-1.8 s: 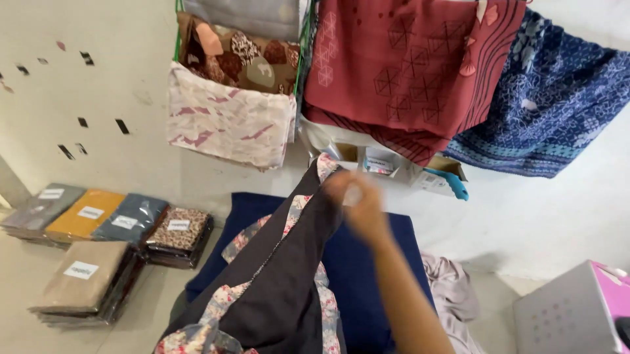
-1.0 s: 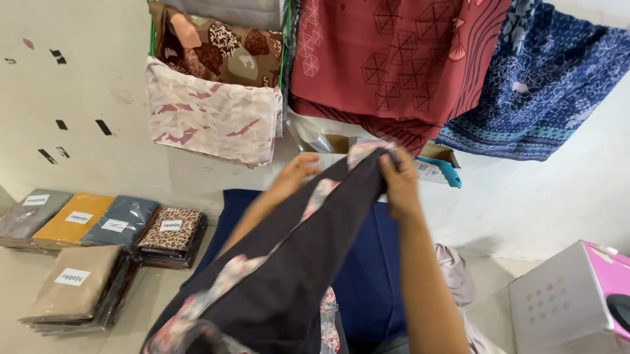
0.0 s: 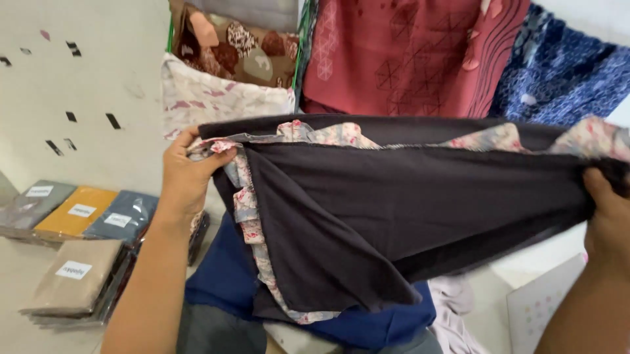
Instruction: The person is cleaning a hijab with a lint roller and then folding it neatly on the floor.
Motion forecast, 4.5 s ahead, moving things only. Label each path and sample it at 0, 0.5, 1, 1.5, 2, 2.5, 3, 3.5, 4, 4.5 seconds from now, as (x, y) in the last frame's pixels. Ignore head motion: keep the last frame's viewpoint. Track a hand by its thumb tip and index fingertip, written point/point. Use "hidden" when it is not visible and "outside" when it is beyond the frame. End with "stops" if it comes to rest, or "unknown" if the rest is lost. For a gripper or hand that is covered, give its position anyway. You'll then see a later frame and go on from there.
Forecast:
dark hijab with floral trim: (379, 206) (342, 228) (301, 265) (301, 276) (302, 279) (309, 278) (308, 283) (308, 278) (308, 281) (303, 283)
left hand: (230, 159)/(216, 132) (206, 126)/(185, 97) (234, 198)/(222, 186) (234, 211)/(227, 204) (238, 210)/(227, 204) (226, 282)/(218, 284) outside/(219, 345) (218, 348)/(218, 348) (317, 227)/(316, 229) (369, 210)/(371, 198)
right hand: (593, 177)/(600, 161) (514, 188)/(551, 177) (395, 233)/(402, 214) (378, 229)/(387, 233) (381, 229)/(395, 221) (369, 263)/(367, 254) (365, 264)/(361, 260) (363, 261)/(361, 256) (366, 261)/(367, 255) (378, 238)/(380, 232)

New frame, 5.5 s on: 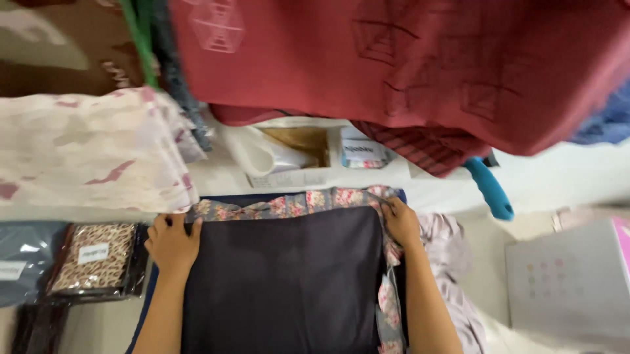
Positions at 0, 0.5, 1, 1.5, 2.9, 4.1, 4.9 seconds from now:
dark hijab with floral trim: (285, 280) (288, 273) (292, 282) (284, 291) (289, 255) (300, 283) (299, 282)
left hand: (203, 220)/(180, 217) (188, 225)/(178, 223) (221, 241)/(204, 229) (237, 275)/(221, 242) outside outside (249, 340)/(242, 313)
right hand: (383, 207)/(387, 206) (385, 210)/(392, 207) (380, 276)/(408, 261) (438, 303)/(444, 292) outside outside (315, 335)/(315, 302)

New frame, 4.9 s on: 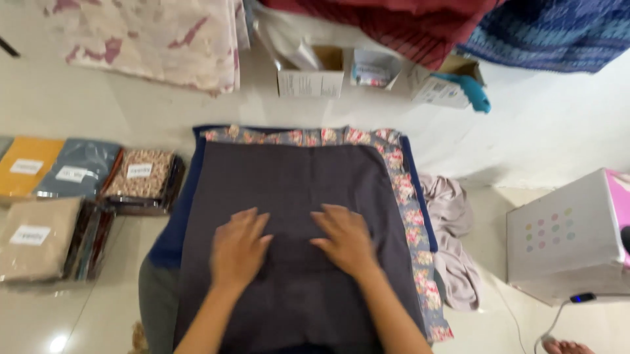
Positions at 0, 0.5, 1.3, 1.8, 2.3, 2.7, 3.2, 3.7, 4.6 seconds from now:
blue-handled lint roller: (467, 85) (467, 85) (467, 85) (467, 85) (488, 87) (359, 194) (358, 192) (388, 180) (370, 248)
left hand: (264, 239)/(260, 215) (274, 209)/(270, 189) (242, 170)/(228, 150) (241, 164)/(225, 146) (239, 164)/(225, 147) (238, 164)/(223, 147) (236, 163)/(221, 145) (236, 165)/(220, 147) (226, 155)/(219, 141)
right hand: (319, 240)/(320, 215) (297, 218)/(295, 194) (375, 164)/(383, 150) (509, 128)/(488, 131) (484, 120)/(497, 100) (365, 215)/(370, 197) (364, 223)/(367, 197) (391, 207)/(396, 183) (385, 271)/(389, 250)

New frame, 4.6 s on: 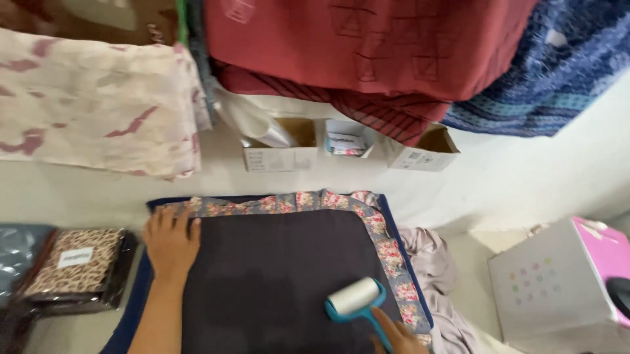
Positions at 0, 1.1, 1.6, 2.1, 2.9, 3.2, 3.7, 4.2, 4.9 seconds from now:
dark hijab with floral trim: (290, 280) (290, 280) (290, 280) (290, 280) (290, 280) (290, 280) (290, 280) (290, 271) (280, 267)
blue-handled lint roller: (362, 309) (338, 286) (272, 223) (409, 330) (412, 296) (476, 234) (461, 149) (449, 151) (449, 151)
left hand: (199, 222)/(190, 208) (215, 239)/(200, 219) (210, 237)/(195, 218) (210, 242)/(197, 222) (209, 239)/(194, 218) (209, 242)/(194, 221) (205, 236)/(190, 217) (194, 216)/(175, 208) (190, 219)/(180, 199)
right hand: (380, 331)/(381, 306) (345, 302)/(338, 271) (280, 250)/(281, 223) (424, 352)/(421, 316) (419, 329)/(422, 296) (479, 267)/(486, 233) (490, 147)/(472, 139) (375, 204)/(390, 201) (377, 201)/(380, 188)

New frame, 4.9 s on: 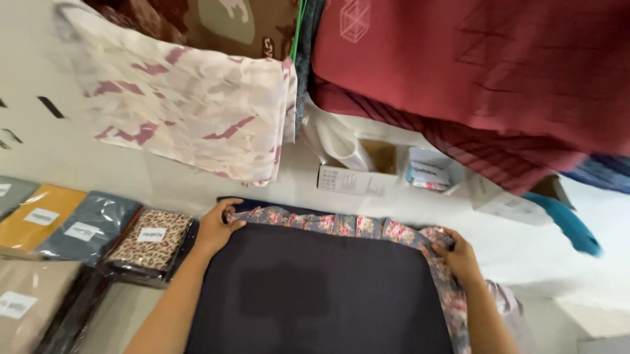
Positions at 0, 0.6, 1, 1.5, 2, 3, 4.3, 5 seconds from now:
dark hijab with floral trim: (320, 293) outside outside outside outside (329, 344) (336, 300) (336, 300)
left hand: (244, 224)/(239, 203) (174, 344)/(186, 335) outside (171, 342)/(194, 325) (214, 279)/(214, 283) (158, 241)/(149, 238) (264, 240)/(259, 220) (243, 335)/(241, 301)
right hand: (436, 246)/(442, 231) outside outside outside/(483, 340) (449, 310)/(448, 305) (594, 315)/(608, 331) (420, 261)/(432, 246) (426, 352)/(440, 322)

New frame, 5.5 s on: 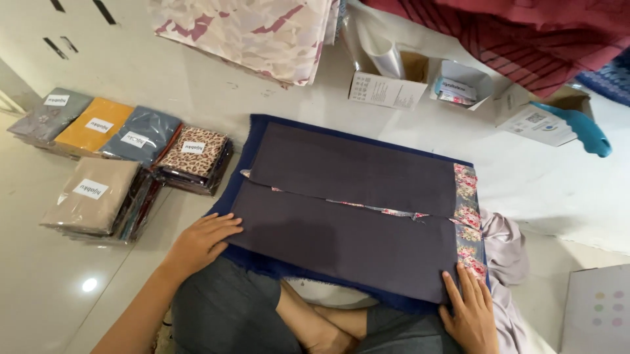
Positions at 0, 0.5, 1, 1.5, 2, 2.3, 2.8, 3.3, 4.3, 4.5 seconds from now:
dark hijab with floral trim: (354, 206) (361, 199) (365, 183) (357, 184) stops
left hand: (225, 245)/(239, 229) (239, 182)/(232, 193) (246, 120)/(245, 136) (269, 139)/(255, 148) (264, 140)/(250, 145) (256, 156)/(236, 151) (257, 170)/(248, 162) (343, 190)/(346, 174) (326, 186)/(320, 164) (297, 175)/(285, 151)
right hand: (442, 307)/(446, 272) (487, 283)/(482, 283) (510, 193)/(505, 201) (462, 187)/(473, 202) (463, 195)/(469, 205) (455, 197)/(476, 191) (427, 207)/(448, 194) (360, 191)/(361, 174) (388, 199)/(400, 181) (436, 206)/(452, 190)

